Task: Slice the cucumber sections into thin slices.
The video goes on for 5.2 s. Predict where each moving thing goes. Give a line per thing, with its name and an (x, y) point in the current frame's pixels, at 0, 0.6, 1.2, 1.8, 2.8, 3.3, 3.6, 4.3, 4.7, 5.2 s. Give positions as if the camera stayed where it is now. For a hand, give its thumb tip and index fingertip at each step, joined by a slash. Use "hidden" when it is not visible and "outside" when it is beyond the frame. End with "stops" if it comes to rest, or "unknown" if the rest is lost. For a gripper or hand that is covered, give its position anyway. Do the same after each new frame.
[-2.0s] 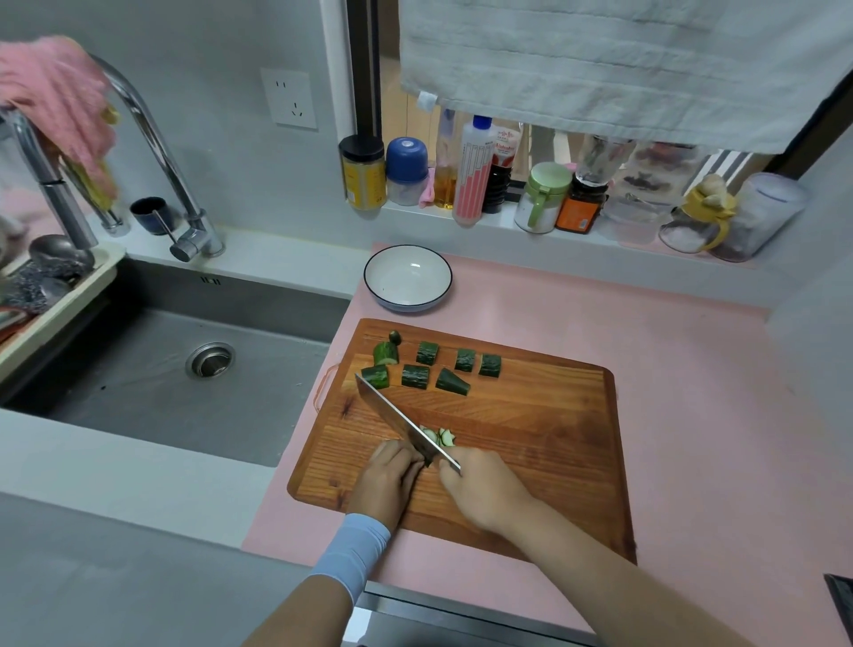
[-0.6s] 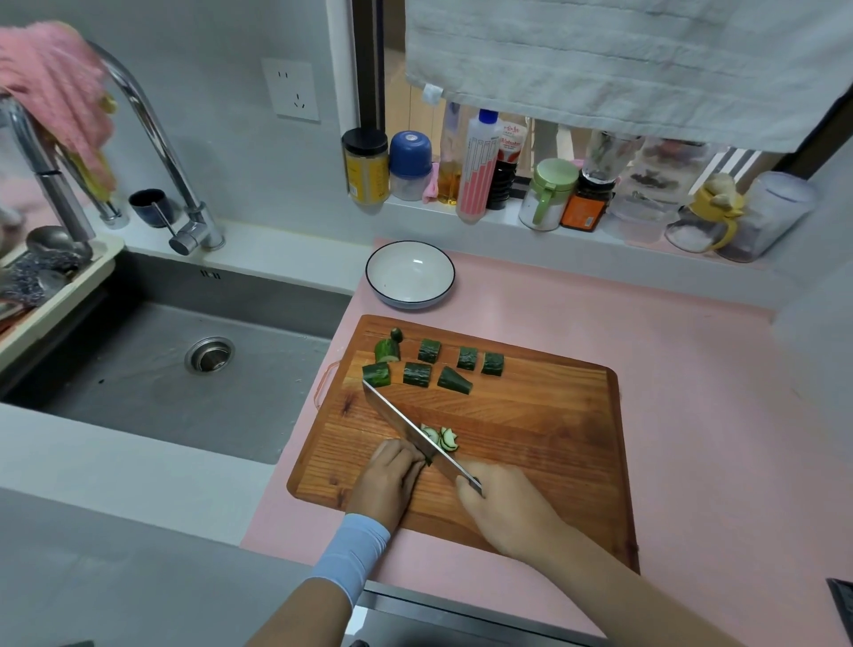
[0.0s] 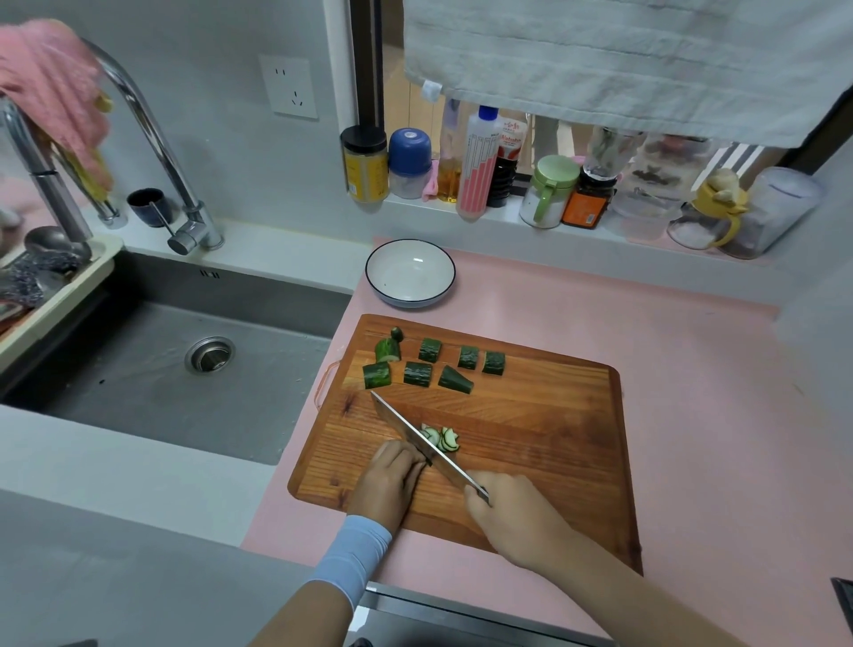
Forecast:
steel kitchen cleaver: (435, 451) (426, 425) (477, 458) (483, 467) (494, 453) (495, 427) (419, 477) (513, 470) (580, 438) (599, 433)
batch of thin cucumber slices: (443, 438) (443, 438) (476, 435) (486, 438) (453, 452) (453, 452) (453, 452) (503, 426) (561, 401) (565, 396)
left hand: (422, 457)/(421, 461) (424, 456)/(425, 460) (445, 422)/(447, 409) (487, 442)/(483, 424) (373, 420)/(389, 414) (382, 415)/(406, 402) (334, 398)/(355, 397) (441, 431)/(456, 420) (509, 397)/(524, 391) (541, 394)/(556, 399)
right hand: (472, 488)/(486, 515) (458, 454)/(462, 480) (512, 473)/(502, 435) (505, 473)/(499, 452) (537, 467)/(525, 457) (521, 464)/(514, 468) (442, 518)/(439, 472) (520, 513)/(524, 473) (598, 468)/(594, 438) (612, 450)/(599, 426)

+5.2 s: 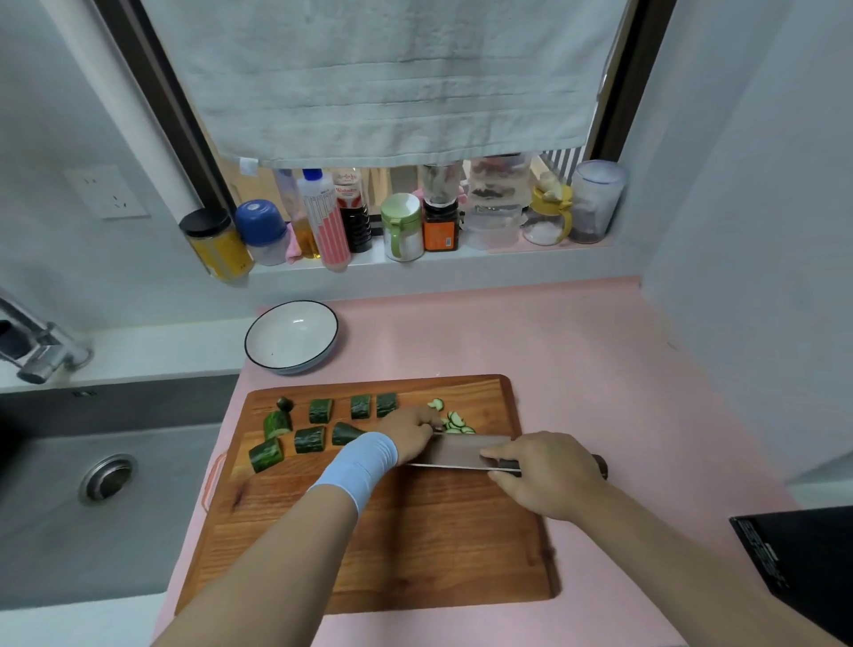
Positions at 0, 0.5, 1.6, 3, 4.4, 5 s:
steel kitchen cleaver: (477, 452) (441, 442) (342, 505) (329, 507) (318, 510) (348, 535)
tapered cucumber section: (346, 434) (346, 434) (327, 520) (327, 524) stops
left hand: (425, 427)/(445, 426) (307, 416)/(334, 405) (332, 531)/(326, 520) (330, 528)/(337, 518) stops
right hand: (489, 466)/(479, 444) (482, 455)/(465, 438) (379, 531)/(367, 540) (362, 537)/(347, 531) (350, 532)/(328, 505) (387, 558)/(368, 527)

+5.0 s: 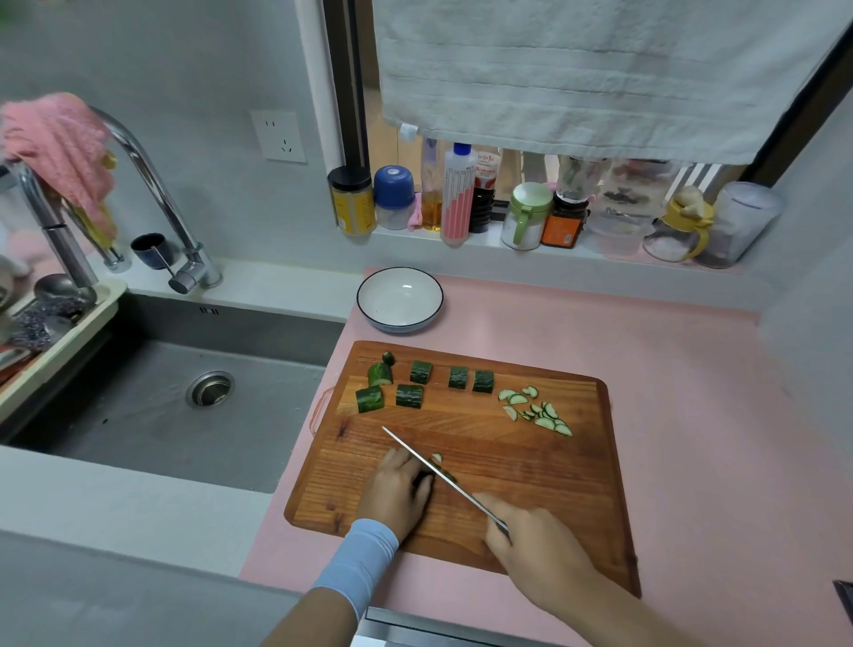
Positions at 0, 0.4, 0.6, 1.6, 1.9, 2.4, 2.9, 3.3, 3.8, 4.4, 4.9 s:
steel kitchen cleaver: (453, 486) (423, 459) (424, 459) (418, 458) (427, 465) (447, 480) (419, 457) (446, 483) (427, 470) (436, 481) (435, 474)
right hand: (490, 515)/(470, 484) (456, 488)/(434, 461) (454, 487)/(434, 457) (449, 485)/(430, 463) (459, 494)/(439, 464) (482, 512)/(457, 486) (447, 486)/(428, 462) (484, 513)/(459, 484) (461, 500)/(437, 472) (475, 510)/(448, 477) (470, 506)/(443, 488)

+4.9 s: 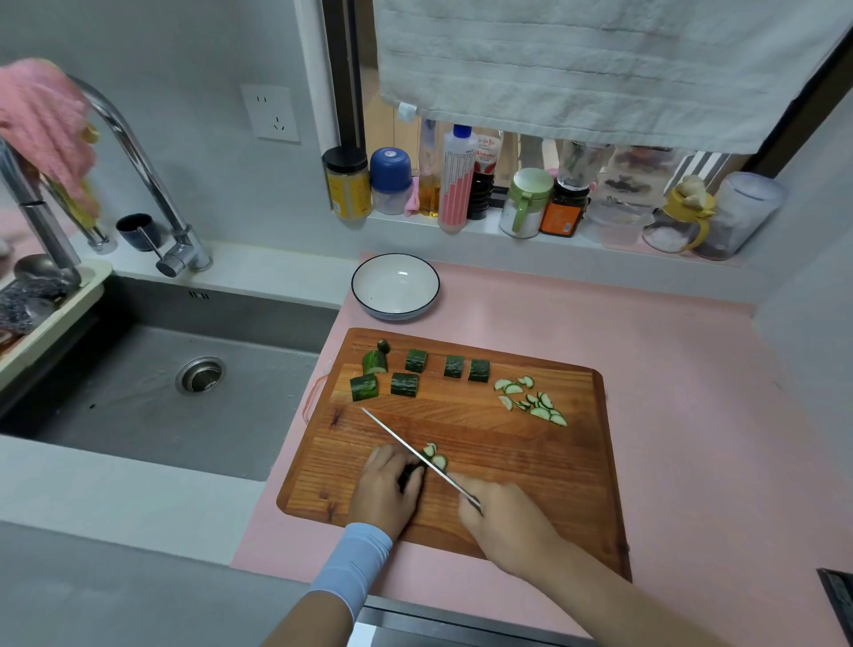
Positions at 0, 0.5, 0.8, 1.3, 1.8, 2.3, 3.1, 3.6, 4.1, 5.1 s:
steel kitchen cleaver: (431, 464) (408, 456) (441, 479) (416, 457) (413, 463) (432, 473) (422, 472) (426, 471) (402, 453) (399, 454)
right hand: (465, 496)/(438, 478) (443, 482)/(424, 452) (482, 510)/(453, 477) (448, 486)/(428, 467) (453, 491)/(429, 465) (470, 502)/(440, 477) (461, 499)/(436, 471) (462, 500)/(435, 471) (435, 479)/(414, 457) (431, 483)/(410, 468)

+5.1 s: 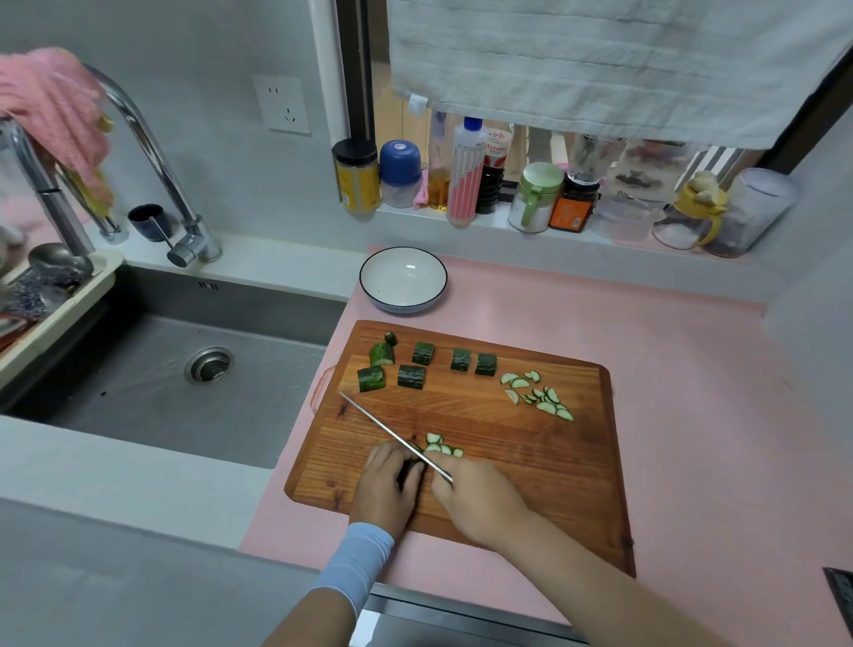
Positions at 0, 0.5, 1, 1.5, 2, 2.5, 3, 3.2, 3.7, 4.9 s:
steel kitchen cleaver: (405, 444) (414, 460) (439, 473) (404, 442) (444, 475) (440, 472) (426, 470) (407, 454) (449, 414) (492, 467)
tapered cucumber section: (407, 468) (405, 470) (406, 468) (408, 469) (406, 470) (404, 470) (396, 472) (396, 471) (407, 461) (406, 446)
batch of thin cucumber slices: (441, 446) (441, 446) (441, 446) (441, 446) (441, 446) (441, 446) (441, 446) (441, 446) (441, 446) (491, 449)
left hand: (418, 466)/(416, 460) (417, 467)/(416, 452) (417, 467)/(414, 463) (416, 468)/(417, 462) (416, 468)/(416, 464) (418, 465)/(416, 465) (408, 463)/(407, 461) (408, 465)/(408, 459) (415, 468)/(410, 451) (425, 446)/(419, 433)
right hand: (437, 473)/(417, 458) (453, 487)/(430, 457) (479, 505)/(447, 478) (436, 469)/(416, 455) (483, 506)/(453, 480) (480, 505)/(447, 481) (461, 502)/(436, 495) (438, 485)/(416, 459) (477, 437)/(463, 457) (533, 502)/(506, 474)

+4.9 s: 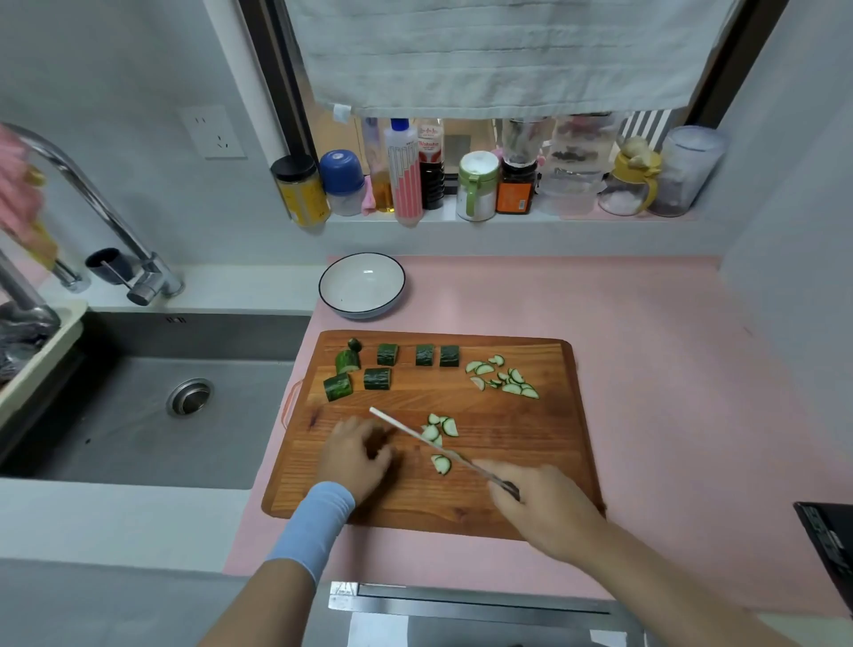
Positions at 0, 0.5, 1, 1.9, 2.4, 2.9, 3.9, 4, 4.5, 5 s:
steel kitchen cleaver: (450, 455) (436, 474) (506, 397) (439, 440) (479, 418) (473, 422) (441, 424) (436, 431) (429, 447) (444, 452)
tapered cucumber section: (375, 447) (342, 461) (417, 445) (414, 448) (430, 443) (430, 443) (425, 445) (423, 445) (414, 452) (417, 449)
batch of thin cucumber slices: (440, 438) (430, 434) (486, 392) (488, 389) (503, 396) (506, 395) (491, 401) stops
left hand: (391, 444)/(385, 432) (348, 467)/(335, 449) (420, 456)/(415, 431) (399, 436)/(401, 433) (474, 384)/(494, 393) (475, 390)/(511, 394) (424, 445)/(423, 445) stops
right hand: (492, 483)/(465, 459) (473, 496)/(469, 525) (537, 416)/(530, 438) (478, 478)/(467, 447) (502, 455)/(495, 421) (498, 455)/(495, 429) (473, 449)/(456, 442) (470, 455)/(452, 438) (469, 473)/(455, 446) (483, 475)/(462, 453)

